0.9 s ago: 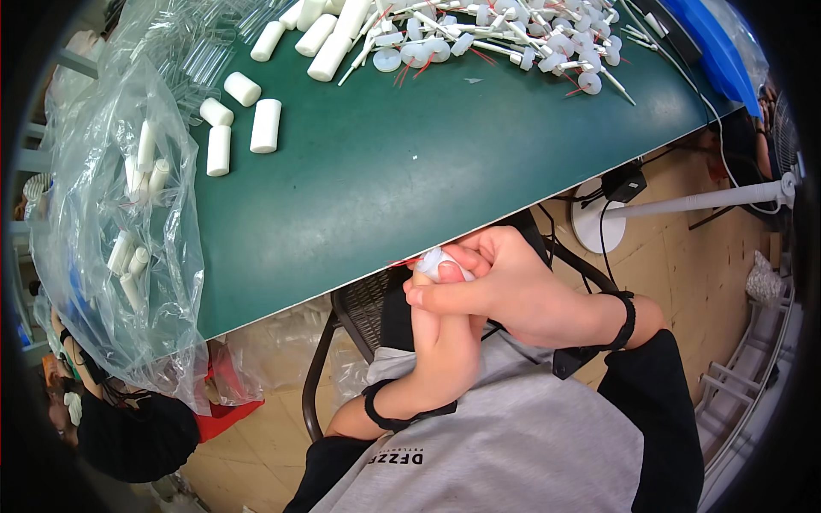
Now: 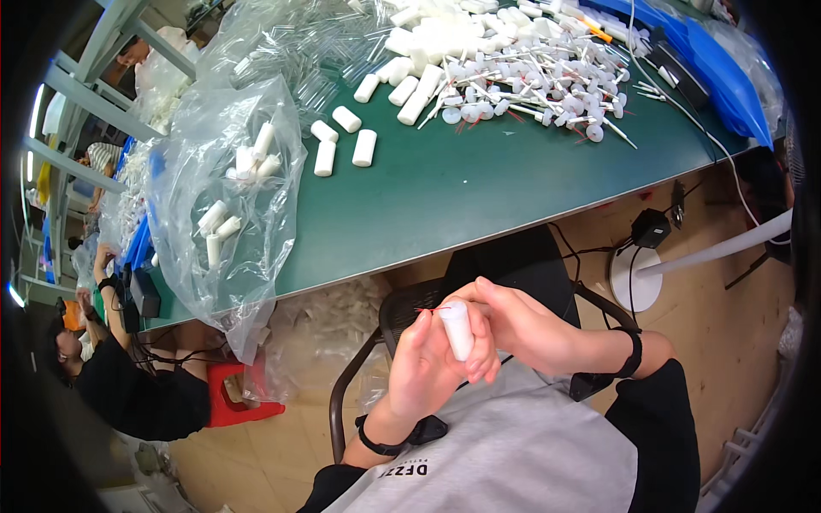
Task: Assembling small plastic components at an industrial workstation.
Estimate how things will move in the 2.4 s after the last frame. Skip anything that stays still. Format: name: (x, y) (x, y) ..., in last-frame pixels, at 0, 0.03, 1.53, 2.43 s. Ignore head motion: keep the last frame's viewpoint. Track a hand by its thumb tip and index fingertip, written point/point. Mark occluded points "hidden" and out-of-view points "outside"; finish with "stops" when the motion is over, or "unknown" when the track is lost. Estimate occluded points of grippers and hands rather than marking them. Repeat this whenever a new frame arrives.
white plastic cylinder with cap and red wire: (457, 330) (457, 329) (411, 330) (215, 238)
left hand: (414, 303)/(476, 333) (417, 303)/(477, 333) (391, 316)/(428, 331) (354, 270)/(340, 228)
right hand: (475, 280)/(469, 327) (476, 279)/(471, 327) (482, 273)/(460, 309) (478, 305)/(478, 322)

